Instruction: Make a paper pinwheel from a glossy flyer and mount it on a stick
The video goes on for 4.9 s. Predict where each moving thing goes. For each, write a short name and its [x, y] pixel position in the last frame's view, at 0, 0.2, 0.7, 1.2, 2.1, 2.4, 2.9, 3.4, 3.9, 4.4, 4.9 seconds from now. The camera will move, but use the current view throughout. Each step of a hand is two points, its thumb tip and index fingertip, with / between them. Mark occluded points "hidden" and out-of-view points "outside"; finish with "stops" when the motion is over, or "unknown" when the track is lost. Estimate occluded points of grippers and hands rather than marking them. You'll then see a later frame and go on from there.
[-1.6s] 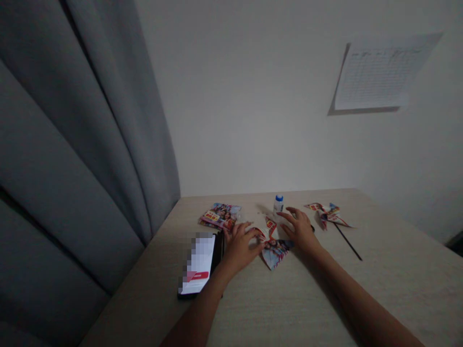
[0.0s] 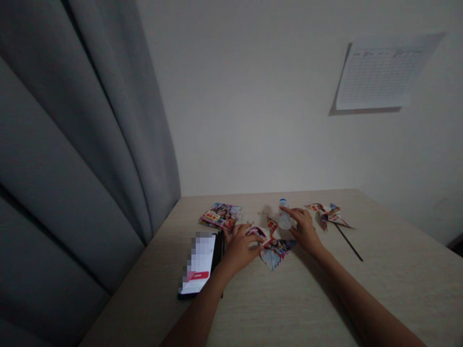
glue bottle with blue cap: [284, 214] [285, 218] [280, 225] [276, 227] [286, 213] [284, 212] [290, 210] [287, 209] stops
right hand: [292, 226]/[281, 208] [285, 223]/[281, 210] [277, 226]/[282, 232] [271, 226]/[277, 231] [283, 220]/[281, 206] [287, 218]/[283, 206] [290, 218]/[283, 211] [290, 219]/[279, 213] [287, 224]/[279, 213] [285, 226]/[282, 222] [277, 255]/[273, 249]

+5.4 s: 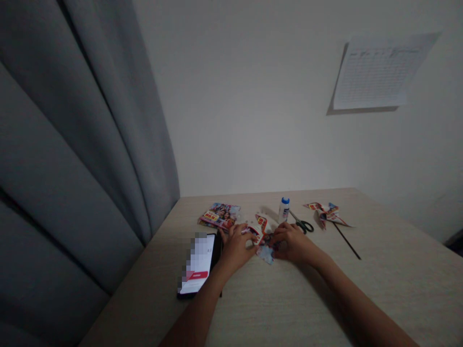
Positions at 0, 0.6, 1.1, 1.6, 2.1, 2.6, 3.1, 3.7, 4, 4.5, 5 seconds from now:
left hand: [257, 249]/[257, 242] [257, 248]/[258, 242] [257, 242]/[258, 240] [257, 240]/[258, 237] [258, 240]/[263, 235] [259, 241]/[264, 235] [260, 240]/[263, 236] [259, 241]/[263, 236] [258, 241]/[262, 232] [260, 241]/[264, 237] [260, 242]/[264, 237]
right hand: [276, 256]/[271, 249] [278, 250]/[268, 245] [275, 241]/[272, 245] [272, 236]/[270, 235] [271, 235]/[270, 238] [271, 235]/[270, 237] [273, 241]/[267, 235] stops

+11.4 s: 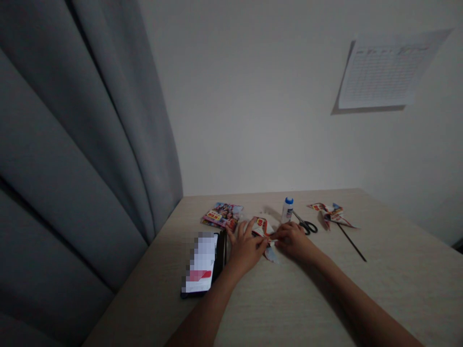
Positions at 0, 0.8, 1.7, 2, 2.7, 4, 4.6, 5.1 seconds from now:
left hand: [267, 241]/[269, 241] [266, 239]/[268, 239] [268, 240]/[270, 238] [266, 239]/[269, 238] [256, 234]/[258, 231] [253, 219]/[256, 222] [255, 221]/[257, 224] [262, 231]/[265, 234]

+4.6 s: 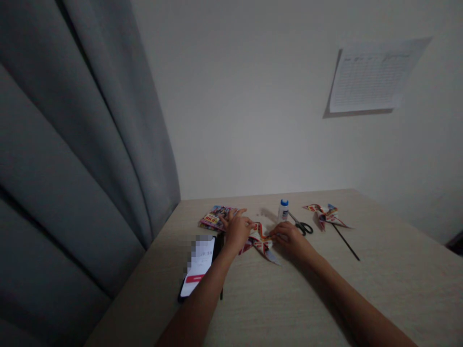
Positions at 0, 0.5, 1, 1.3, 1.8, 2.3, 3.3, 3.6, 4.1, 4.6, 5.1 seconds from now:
left hand: [252, 224]/[253, 226] [259, 233]/[262, 236] [261, 234]/[262, 236] [260, 234]/[263, 232] [263, 235]/[265, 233] [263, 234]/[265, 233] [257, 239]/[254, 236] [257, 239]/[257, 233] [258, 236]/[256, 230] [259, 236]/[259, 233] [261, 237]/[261, 235]

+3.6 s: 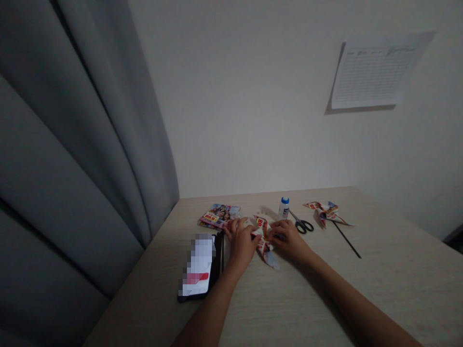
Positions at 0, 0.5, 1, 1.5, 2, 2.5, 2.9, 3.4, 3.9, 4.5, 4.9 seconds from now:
right hand: [270, 238]/[268, 238] [268, 239]/[268, 240] [270, 239]/[268, 240] [270, 239]/[268, 239] [271, 238]/[269, 239] [271, 238]/[272, 237] [271, 238]/[270, 218] [270, 237]/[269, 218] [272, 238]/[269, 220] [270, 237]/[268, 223] [270, 236]/[269, 224]

